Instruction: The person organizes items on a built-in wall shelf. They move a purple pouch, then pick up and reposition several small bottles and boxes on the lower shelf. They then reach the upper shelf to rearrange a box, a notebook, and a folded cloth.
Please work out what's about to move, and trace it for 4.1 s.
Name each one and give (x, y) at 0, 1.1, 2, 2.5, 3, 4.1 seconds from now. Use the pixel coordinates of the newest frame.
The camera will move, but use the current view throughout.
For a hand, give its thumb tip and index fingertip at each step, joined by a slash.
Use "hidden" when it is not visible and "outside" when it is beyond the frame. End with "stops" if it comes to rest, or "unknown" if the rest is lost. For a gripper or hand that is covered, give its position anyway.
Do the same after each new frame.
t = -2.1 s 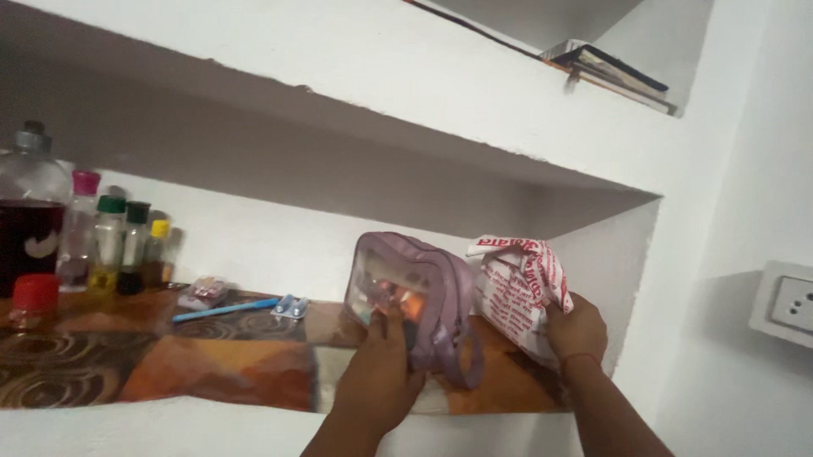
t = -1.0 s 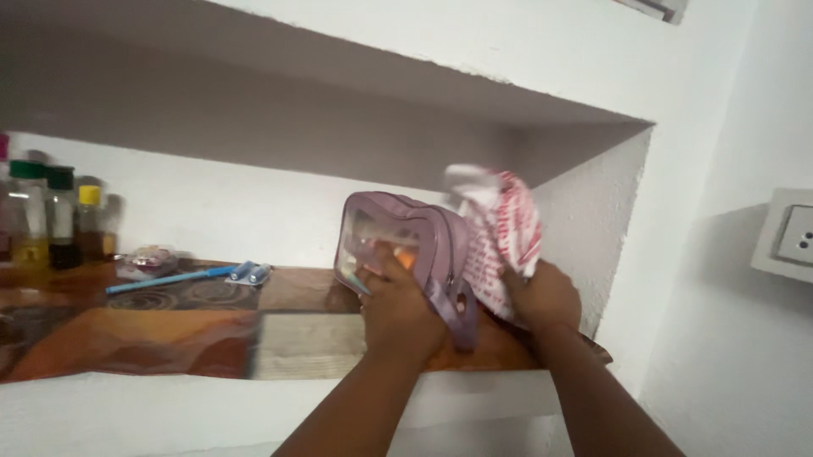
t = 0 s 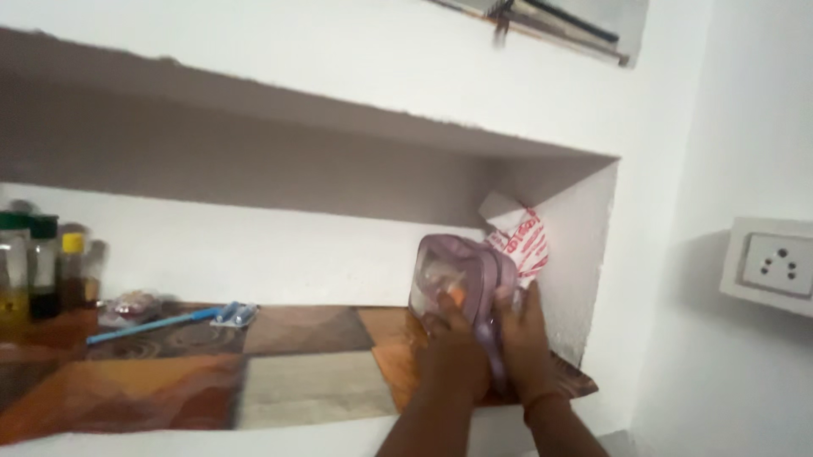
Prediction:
white plastic bag with red print: (518, 239) (499, 239) stops
blue pen: (155, 326) hidden (149, 318) (139, 316) (129, 313) (154, 317)
small blue blister pack: (235, 314) (235, 314) (213, 320) (232, 325) (191, 334) (223, 324)
left hand: (474, 339)/(433, 291) (168, 353)/(163, 293) (110, 332)/(131, 319) (150, 343)/(133, 338) (141, 349)/(136, 336) (138, 356)/(149, 336)
right hand: (505, 293)/(526, 282) (240, 350)/(261, 283) (195, 337)/(193, 314) (223, 322)/(219, 320) (167, 354)/(174, 317) (202, 346)/(230, 327)

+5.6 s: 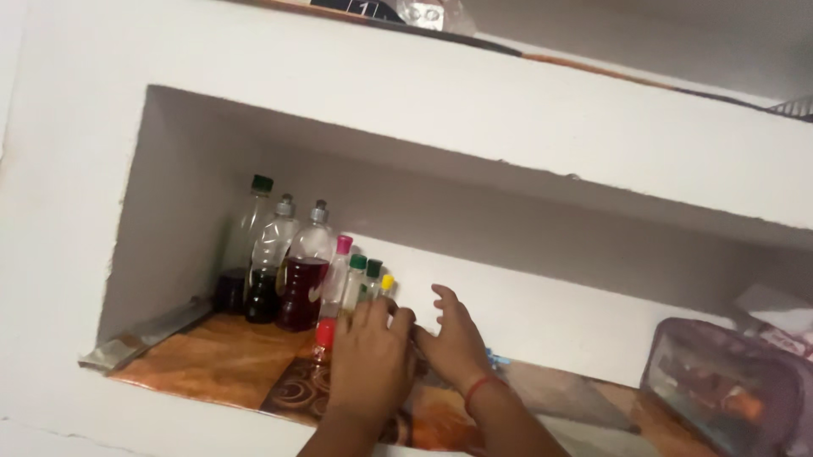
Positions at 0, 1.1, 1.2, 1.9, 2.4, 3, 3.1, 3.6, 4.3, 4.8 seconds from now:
small red-capped jar: (325, 340) (371, 339) (375, 339) (518, 341) (538, 342) (515, 353) stops
left hand: (406, 344)/(403, 324) (358, 350)/(347, 317) (368, 348)/(355, 300) (389, 367)/(371, 313) (387, 370)/(368, 314) (387, 369)/(370, 316) (383, 357)/(373, 307) (313, 350)/(307, 320) (278, 334)/(270, 306) (299, 348)/(264, 308)
right hand: (413, 327)/(435, 286) (417, 332)/(411, 318) (393, 343)/(391, 319) (510, 345)/(517, 329) (531, 345)/(541, 332) (520, 350)/(542, 322) (506, 335)/(521, 308) (372, 300)/(395, 264) (366, 320)/(388, 286) (343, 317)/(365, 281)

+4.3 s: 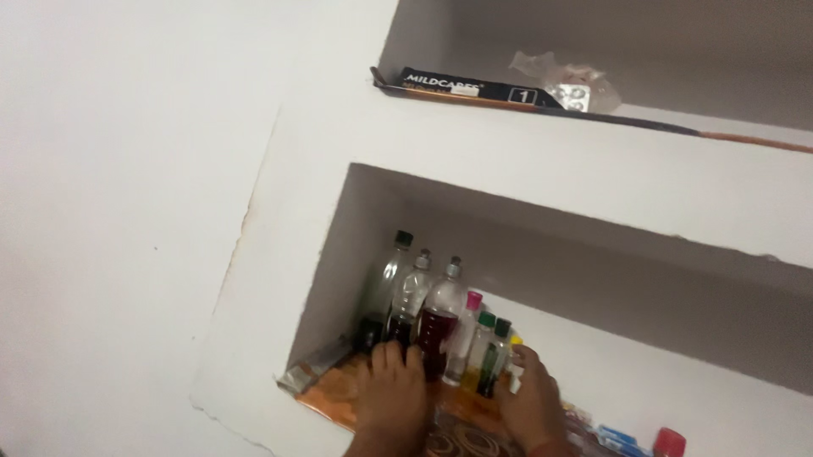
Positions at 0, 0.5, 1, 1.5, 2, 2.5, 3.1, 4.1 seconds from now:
small yellow-capped bottle: (512, 359) (512, 359) (512, 359) (510, 361) (520, 373) (571, 371) (625, 402) (700, 435)
left hand: (416, 384)/(408, 355) (436, 401)/(405, 356) (408, 376)/(391, 311) (402, 374)/(386, 316) (392, 369)/(382, 322) (398, 374)/(384, 330) (480, 361)/(481, 347) outside/(628, 426)
right hand: (495, 381)/(517, 348) (475, 375)/(497, 342) (502, 379)/(530, 351) (496, 374)/(524, 351) (508, 380)/(516, 367) (557, 381)/(571, 366) (614, 406)/(627, 395) outside

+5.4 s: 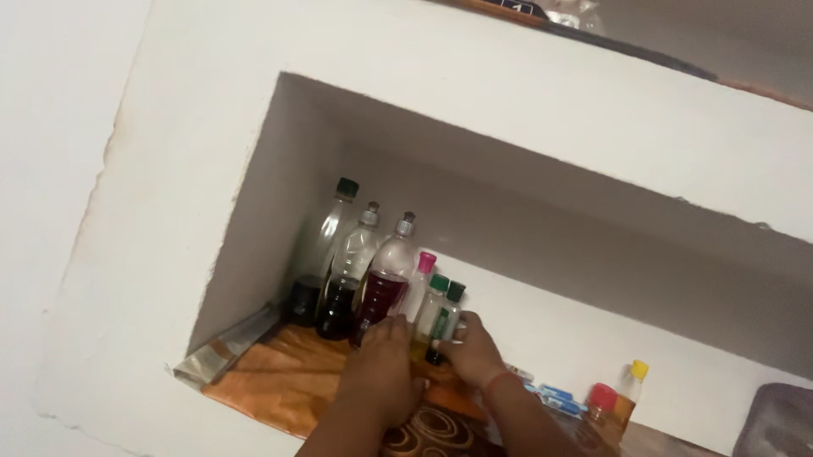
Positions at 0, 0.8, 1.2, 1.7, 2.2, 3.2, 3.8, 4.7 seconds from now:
small dark-green-capped bottle of dark oil: (445, 324) (490, 322) (667, 347) (698, 410) (651, 390) stops
left hand: (425, 385)/(404, 316) (461, 356)/(476, 307) (638, 365)/(626, 363) outside/(673, 413) (649, 452)/(639, 410) (658, 449)/(654, 424) (609, 361)/(591, 333) (428, 341)/(419, 294)
right hand: (438, 344)/(457, 318) (472, 330)/(482, 326) (637, 357)/(637, 344) (683, 421)/(688, 411) (639, 410)/(651, 403) (634, 413)/(638, 414) (635, 344)/(648, 326) (439, 332)/(473, 316)

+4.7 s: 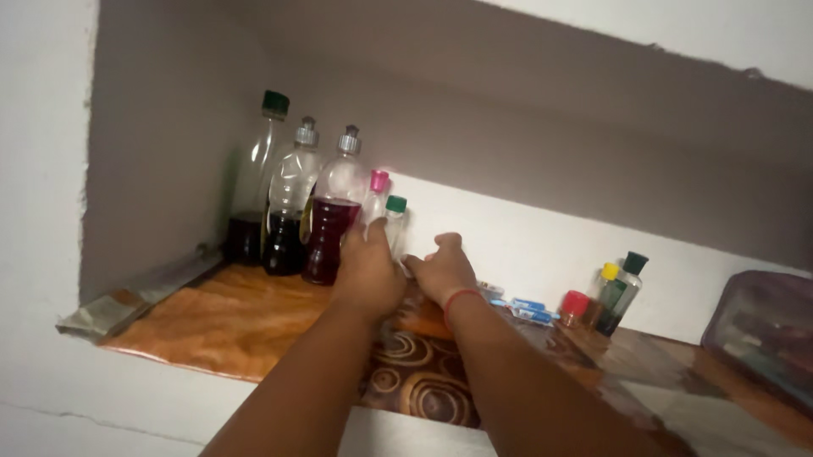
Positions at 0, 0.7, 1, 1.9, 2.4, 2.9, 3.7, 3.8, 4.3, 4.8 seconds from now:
small green-capped bottle of yellow oil: (394, 231) (395, 236) (402, 238) (462, 206) (653, 285) (645, 300) (630, 296) (626, 291) (639, 299) (639, 299)
clear pink-capped bottle: (373, 212) (375, 216) (388, 220) (442, 195) (628, 270) (627, 288) (645, 291) (644, 289) (632, 285) (638, 275)
left hand: (392, 268)/(378, 221) (392, 273)/(356, 229) (388, 276)/(358, 229) (450, 225)/(431, 202) (634, 303)/(603, 280) (635, 318)/(602, 298) (647, 326)/(616, 304) (651, 326)/(618, 304) (636, 319)/(606, 287) (643, 300)/(611, 274)
right hand: (406, 259)/(443, 240) (391, 265)/(411, 235) (392, 267)/(409, 238) (454, 229)/(456, 209) (657, 311)/(658, 287) (638, 322)/(657, 314) (612, 324)/(641, 314) (612, 322)/(635, 310) (657, 290)/(646, 291) (639, 340)/(631, 300)

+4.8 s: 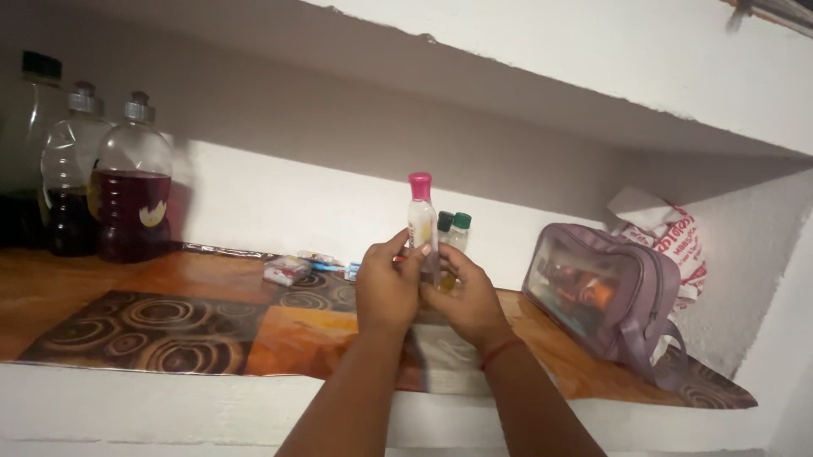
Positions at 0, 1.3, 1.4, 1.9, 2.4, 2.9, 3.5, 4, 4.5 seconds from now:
clear pink-capped bottle: (422, 228) (478, 248) stops
squeeze bottle of dark red liquid: (132, 185) (132, 185) (132, 185) (132, 185) (132, 185) (132, 185) (155, 183) (145, 183) (159, 182)
squeeze bottle of black liquid: (72, 174) (72, 174) (72, 174) (72, 174) (72, 174) (72, 174) (71, 164) (71, 168) (90, 170)
left hand: (425, 250)/(408, 231) (421, 266)/(412, 251) (421, 268)/(412, 250) (424, 270)/(415, 254) (310, 245)/(306, 230) (62, 229)/(61, 213) (80, 244)/(35, 194) (99, 237)/(64, 218) (94, 227)/(53, 203)
right hand: (420, 285)/(421, 252) (463, 282)/(480, 284) (461, 281)/(487, 268) (469, 283)/(483, 270) (325, 238)/(331, 229) (111, 246)/(138, 220) (105, 236)/(166, 200) (108, 234)/(160, 212) (105, 224)/(172, 214)

